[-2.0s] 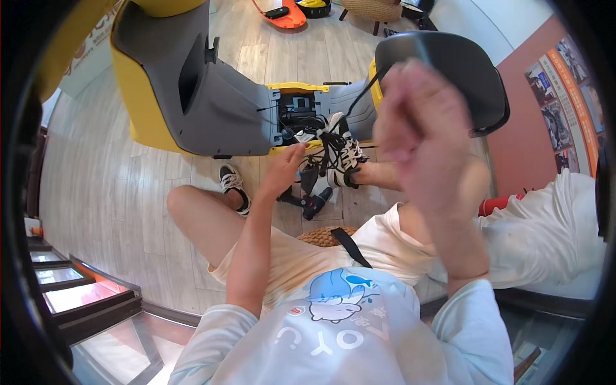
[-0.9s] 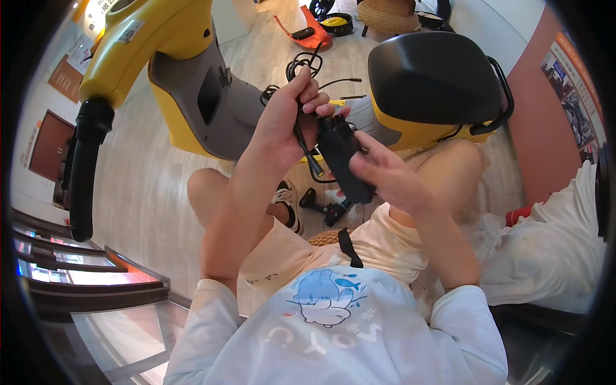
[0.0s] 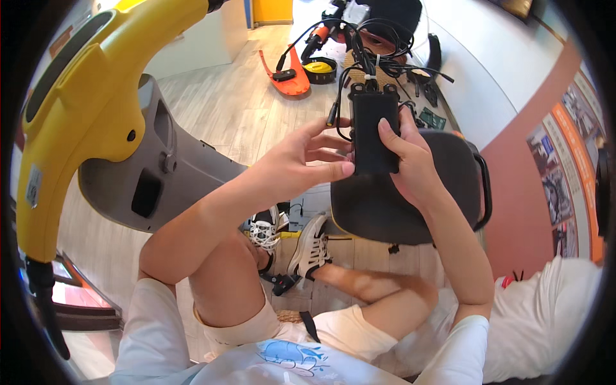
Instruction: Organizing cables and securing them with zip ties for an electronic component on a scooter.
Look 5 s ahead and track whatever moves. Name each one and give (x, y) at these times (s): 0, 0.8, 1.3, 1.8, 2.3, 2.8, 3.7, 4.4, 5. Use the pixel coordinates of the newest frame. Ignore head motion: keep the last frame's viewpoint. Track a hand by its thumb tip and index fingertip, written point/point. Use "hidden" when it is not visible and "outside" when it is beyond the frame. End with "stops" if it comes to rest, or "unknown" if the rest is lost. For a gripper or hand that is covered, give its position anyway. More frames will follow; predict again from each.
black electronic module with attached cables: (374, 131) (314, 144) (314, 136) (345, 117) (313, 134) (309, 134) (302, 144) stops
left hand: (350, 162)/(351, 128) (308, 168)/(306, 148) (304, 158)/(300, 143) (306, 113)/(298, 97) (298, 96)/(299, 113) (278, 103)/(285, 116) (278, 111)/(289, 118) (271, 105)/(291, 121) (267, 107)/(285, 123)
right hand: (381, 117)/(373, 106) (318, 131)/(312, 119) (325, 125)/(311, 114) (345, 106)/(316, 129) (343, 94)/(301, 125) (334, 109)/(311, 128) (330, 120)/(308, 137) (327, 131)/(310, 142) (327, 125)/(312, 147)

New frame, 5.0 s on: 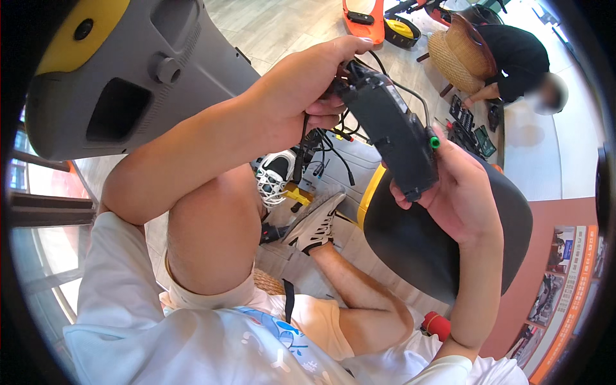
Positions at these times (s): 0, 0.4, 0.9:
black electronic module with attached cables: (390, 133) (400, 131) (411, 137)
left hand: (361, 45)/(375, 82) (376, 29)/(399, 78) (396, 26)/(419, 92)
right hand: (439, 125)/(402, 142) (397, 177)/(405, 120) (392, 191)/(400, 120)

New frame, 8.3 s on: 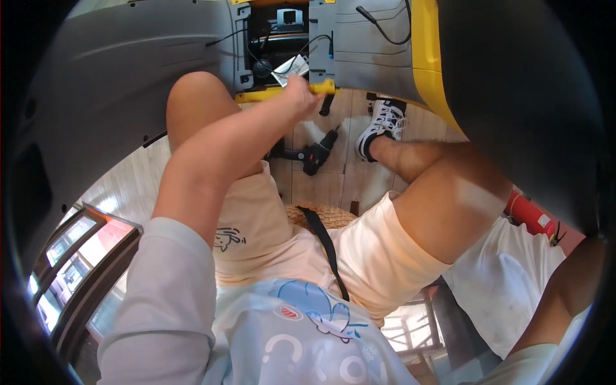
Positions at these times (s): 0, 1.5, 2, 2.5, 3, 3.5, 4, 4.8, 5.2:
left hand: (300, 80)/(311, 82) (268, 84)/(288, 64) (289, 109)/(298, 106) (348, 185)/(355, 184) (359, 197)/(366, 197) (363, 198)/(369, 198) (364, 198)/(369, 197) (359, 203)/(365, 203) (373, 217)/(379, 218)

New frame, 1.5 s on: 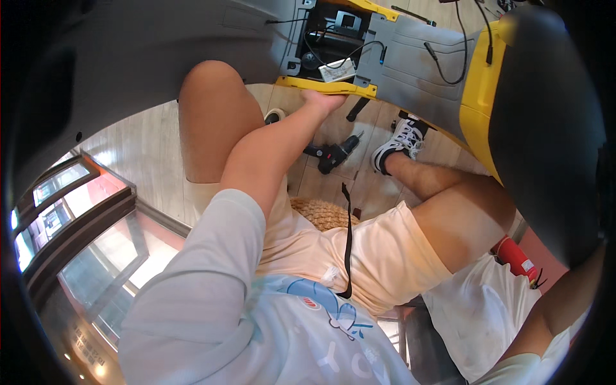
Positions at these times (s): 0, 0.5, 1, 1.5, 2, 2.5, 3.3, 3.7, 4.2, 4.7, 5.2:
left hand: (307, 77)/(330, 64) (322, 106)/(332, 106) (368, 190)/(373, 191) (374, 203)/(380, 205) (377, 205)/(382, 206) (378, 205)/(383, 205) (373, 209)/(377, 210) (386, 224)/(391, 225) (353, 375)/(379, 372) unknown

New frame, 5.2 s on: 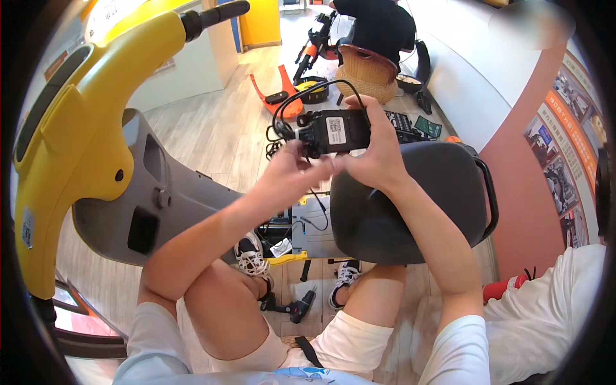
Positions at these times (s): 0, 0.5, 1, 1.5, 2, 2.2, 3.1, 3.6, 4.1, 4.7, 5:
black electronic module with attached cables: (337, 131) (321, 146) (341, 127) (340, 153) (344, 146) (345, 146) (372, 125) (384, 115) (363, 108) (382, 110) (395, 106)
left hand: (340, 166)/(328, 154) (328, 169)/(314, 128) (294, 152)/(291, 134) (298, 165)/(301, 151) (323, 161)/(310, 169) (323, 167)/(307, 176) (310, 188)/(300, 193) (330, 203)/(327, 213) (308, 181)/(330, 174) (321, 178)/(344, 192) (319, 166)/(356, 187)
right hand: (341, 149)/(354, 102) (327, 171)/(333, 114) (349, 137)/(346, 114) (356, 127)/(338, 123) (356, 112)/(340, 104) (354, 110)/(338, 104) (334, 119)/(328, 131) (396, 87)/(393, 89) (383, 95)/(386, 109) (407, 90)/(402, 101) (418, 85)/(416, 90)

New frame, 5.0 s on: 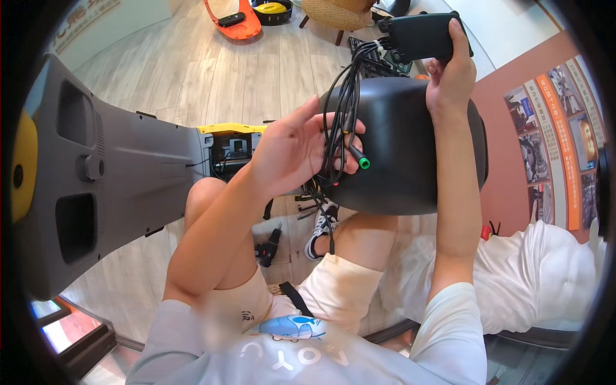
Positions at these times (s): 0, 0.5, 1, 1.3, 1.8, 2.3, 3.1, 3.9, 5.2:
black electronic module with attached cables: (425, 38) (467, 70) (475, 111) (465, 109) (466, 144) (465, 149) (461, 146) (462, 149) (457, 151)
left hand: (309, 94)/(362, 126) (340, 144)/(328, 150) (285, 131)/(284, 110) (273, 136)/(245, 73) (290, 150)/(266, 117) (331, 181)/(313, 141) (312, 164)/(318, 153) (329, 170)/(330, 160) (295, 186)/(302, 177)
right hand: (452, 24)/(441, 26) (497, 58)/(488, 60) (498, 107)/(491, 107) (492, 104)/(478, 106) (495, 151)/(505, 146) (329, 155)/(327, 142) (343, 169)/(336, 139) (359, 175)/(388, 153) (317, 186)/(318, 164)

